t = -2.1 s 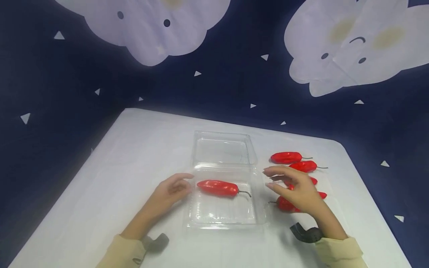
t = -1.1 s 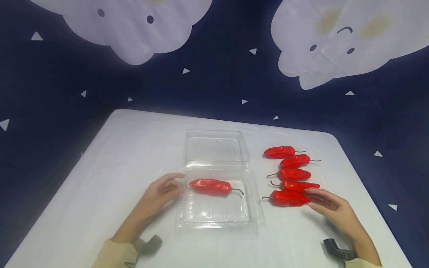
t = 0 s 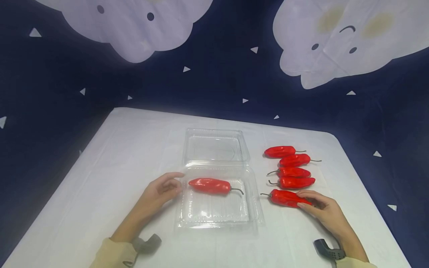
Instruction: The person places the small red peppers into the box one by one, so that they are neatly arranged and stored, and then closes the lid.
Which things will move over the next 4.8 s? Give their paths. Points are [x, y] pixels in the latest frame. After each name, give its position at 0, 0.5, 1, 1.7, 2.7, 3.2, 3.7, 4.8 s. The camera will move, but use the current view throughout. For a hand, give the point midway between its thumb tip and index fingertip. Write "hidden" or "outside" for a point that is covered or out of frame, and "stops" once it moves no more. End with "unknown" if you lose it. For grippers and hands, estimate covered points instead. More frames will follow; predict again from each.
small red pepper: [290, 199] [291, 200] [300, 186] [230, 188] [218, 194] stops
right hand: [298, 200] [302, 199] [311, 186] [244, 185] [229, 195] [227, 197] [228, 195] [308, 170]

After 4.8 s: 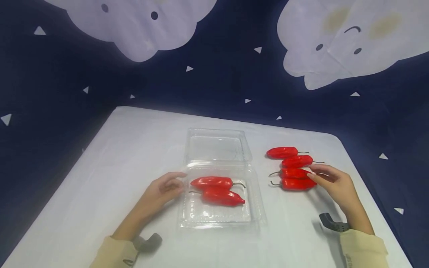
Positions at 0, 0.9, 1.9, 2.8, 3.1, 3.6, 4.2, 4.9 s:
small red pepper: [298, 184] [296, 182] [294, 178] [258, 187] [239, 196] [223, 207] [222, 213] [226, 210]
right hand: [311, 171] [309, 183] [310, 182] [278, 188] [260, 197] [240, 211] [237, 219] [253, 205]

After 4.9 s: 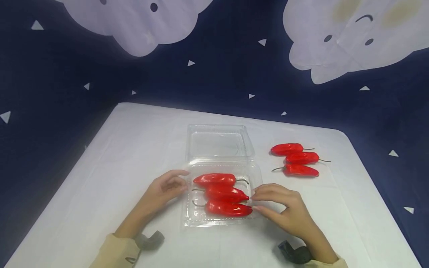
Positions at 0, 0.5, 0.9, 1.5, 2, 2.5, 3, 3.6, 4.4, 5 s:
small red pepper: [301, 170] [301, 170] [301, 170] [301, 170] [300, 169] [299, 166] [299, 165] [290, 164] [293, 158] [243, 171]
right hand: [256, 204] [324, 169] [327, 169] [321, 169] [312, 173] [315, 172] [316, 172] [309, 169] [311, 165] [262, 176]

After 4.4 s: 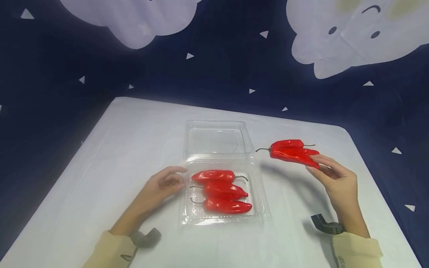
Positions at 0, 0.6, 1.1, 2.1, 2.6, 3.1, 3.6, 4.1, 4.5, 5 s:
small red pepper: [294, 156] [243, 169] [222, 171] stops
small red pepper: [308, 152] [308, 152] [308, 152] [308, 152] [308, 152] [308, 152] [303, 155] [299, 156] [298, 155] [303, 146]
right hand: [311, 162] [261, 173] [239, 173] [245, 170] [287, 152] [318, 150] [315, 155] [312, 158] [311, 159] [316, 151]

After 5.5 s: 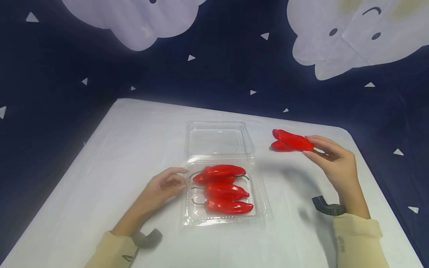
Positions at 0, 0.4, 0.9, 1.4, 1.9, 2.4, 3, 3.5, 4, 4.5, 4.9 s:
small red pepper: [294, 140] [264, 152] [235, 173] [227, 184] [224, 187] stops
right hand: [308, 144] [282, 155] [256, 172] [244, 183] [236, 190] [243, 186] [289, 157] [301, 146] [298, 145] [295, 146] [296, 148]

